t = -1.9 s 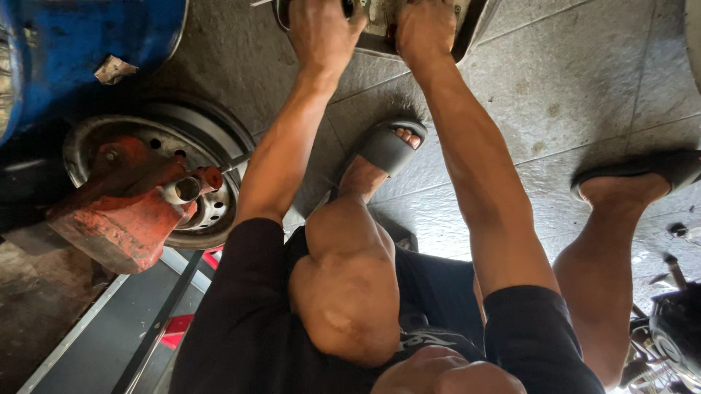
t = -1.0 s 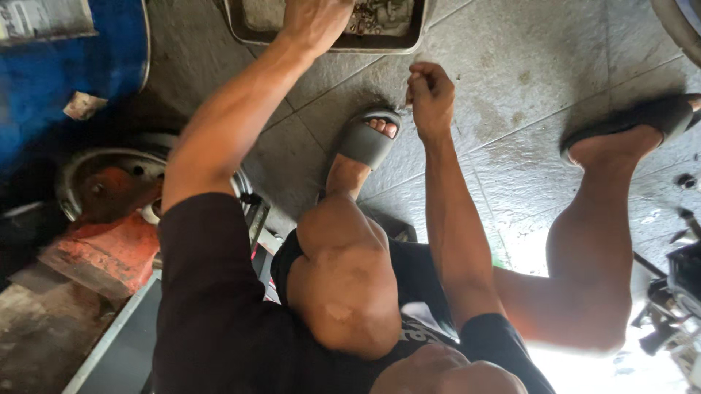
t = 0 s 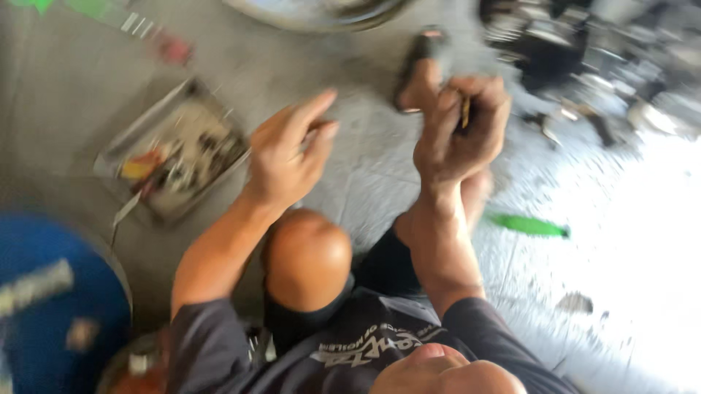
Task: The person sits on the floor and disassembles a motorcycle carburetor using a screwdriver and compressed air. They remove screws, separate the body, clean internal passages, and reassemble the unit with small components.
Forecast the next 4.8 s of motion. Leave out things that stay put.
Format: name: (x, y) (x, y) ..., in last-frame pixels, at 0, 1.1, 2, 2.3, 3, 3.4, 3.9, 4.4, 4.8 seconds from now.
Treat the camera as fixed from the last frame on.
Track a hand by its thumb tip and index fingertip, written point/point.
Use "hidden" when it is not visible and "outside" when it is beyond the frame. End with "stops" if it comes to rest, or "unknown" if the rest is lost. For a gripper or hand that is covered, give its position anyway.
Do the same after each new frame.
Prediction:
grey metal carburetor body: (179, 175) (179, 175) (179, 175) (179, 175) (206, 161) (222, 153) (280, 154) (283, 152) (287, 141)
small brass jet tube: (466, 112) hidden hidden hidden hidden (366, 129) (321, 155) (310, 157) hidden
left hand: (332, 124)/(329, 102) (342, 126)/(341, 110) (338, 121)/(355, 136) (338, 111)/(328, 125) unknown

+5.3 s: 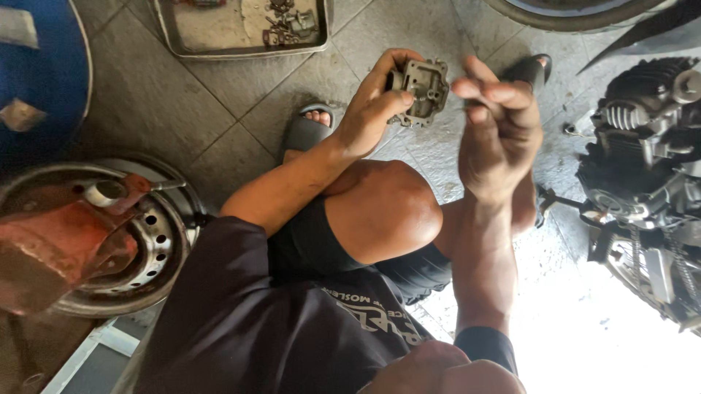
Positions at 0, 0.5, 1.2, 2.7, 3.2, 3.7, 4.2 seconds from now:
grey metal carburetor body: (421, 92) (417, 100) (433, 97) (359, 103) stops
left hand: (406, 98)/(419, 63) (413, 107)/(428, 71) (453, 105)/(461, 71) unknown
right hand: (473, 108)/(488, 89) (444, 109)/(456, 81) (452, 108)/(458, 87) (369, 130)/(372, 121) (382, 126)/(384, 116) (365, 137)/(369, 129) (370, 142)/(371, 139)

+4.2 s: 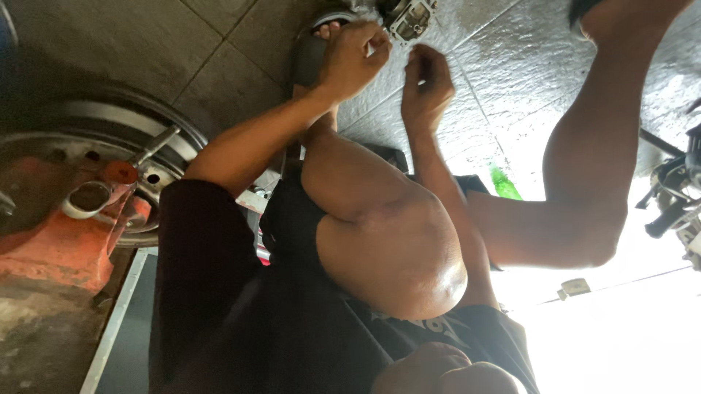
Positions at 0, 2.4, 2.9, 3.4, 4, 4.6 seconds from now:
grey metal carburetor body: (410, 19) (410, 19) (410, 19) (410, 19) (418, 18) (427, 13)
yellow-handled screwdriver: hidden hidden (389, 87) (410, 96) (473, 88) (471, 81)
right hand: (412, 55)/(414, 49) (443, 10)/outside (399, 116)/(398, 103) (426, 117)/(412, 117) (481, 106)/(489, 98) (475, 92)/(483, 84)

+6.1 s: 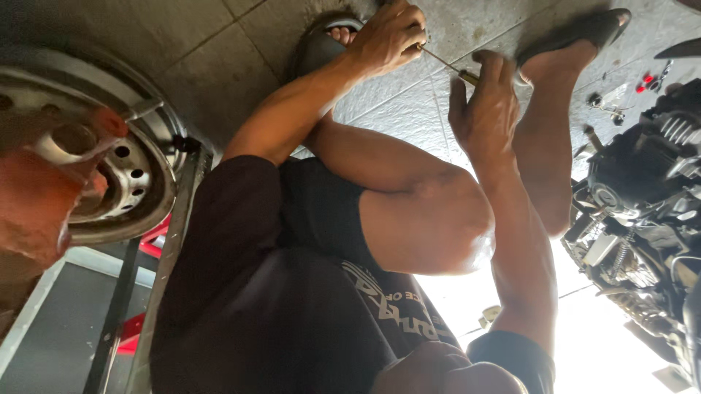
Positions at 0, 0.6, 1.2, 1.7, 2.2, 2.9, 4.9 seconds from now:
yellow-handled screwdriver: (456, 70) (454, 69) (455, 68) (455, 68) (453, 71) (453, 75) (441, 74)
left hand: (431, 56)/(429, 37) (430, 54)/(431, 39) (439, 53)/(435, 43) (439, 55)/(434, 44) (438, 56)/(436, 42) (433, 69)/(431, 53) unknown
right hand: (463, 70)/(474, 59) (460, 81)/(474, 73) (464, 82)/(475, 80) (464, 81)/(475, 78) (459, 86)/(475, 81) (460, 88)/(477, 90) (457, 93)/(459, 93)

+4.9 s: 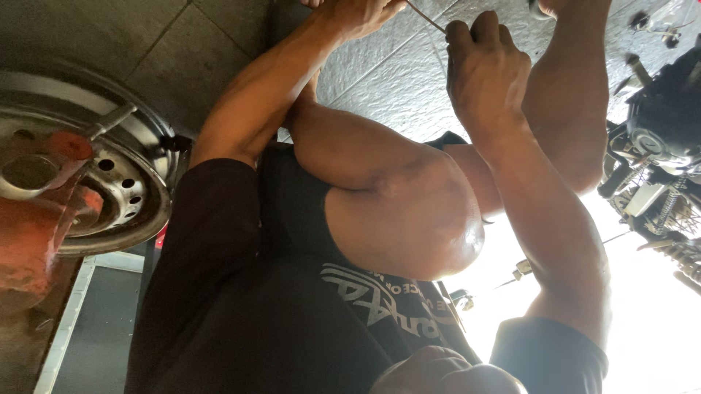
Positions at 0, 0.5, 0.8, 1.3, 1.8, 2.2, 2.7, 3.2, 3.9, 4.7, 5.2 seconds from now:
right hand: (456, 45)/(458, 44) (449, 33)/(447, 20) (449, 34)/(456, 14) (453, 29)/(461, 0) (458, 21)/(470, 3) (448, 21)/(459, 2) (457, 25)/(457, 7) (452, 24)/(476, 29) (451, 39)/(467, 28) (463, 42)/(491, 46) (457, 46)/(477, 39)

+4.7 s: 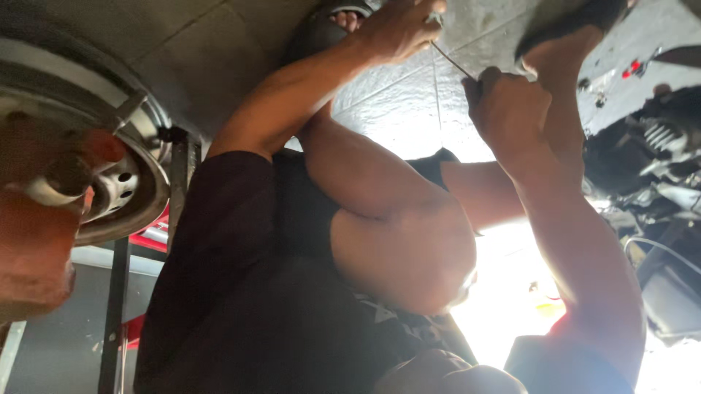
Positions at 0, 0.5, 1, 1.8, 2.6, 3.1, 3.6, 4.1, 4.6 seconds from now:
grey metal carburetor body: (433, 22) hidden hidden (433, 22) (416, 25) (416, 25) (416, 25) (416, 25) hidden
yellow-handled screwdriver: (461, 69) (460, 72) (455, 73) (463, 73) outside outside outside outside hidden
red carburetor float: hidden hidden hidden hidden hidden hidden outside outside (592, 106)
left hand: (433, 49)/(435, 35) (392, 30)/(424, 26) (416, 50)/(420, 34) (436, 47)/(436, 36) unknown
right hand: (465, 85)/(486, 93) (460, 87)/(478, 85) (463, 85)/(474, 86) (471, 89)/(483, 89) (461, 4)/outside outside unknown

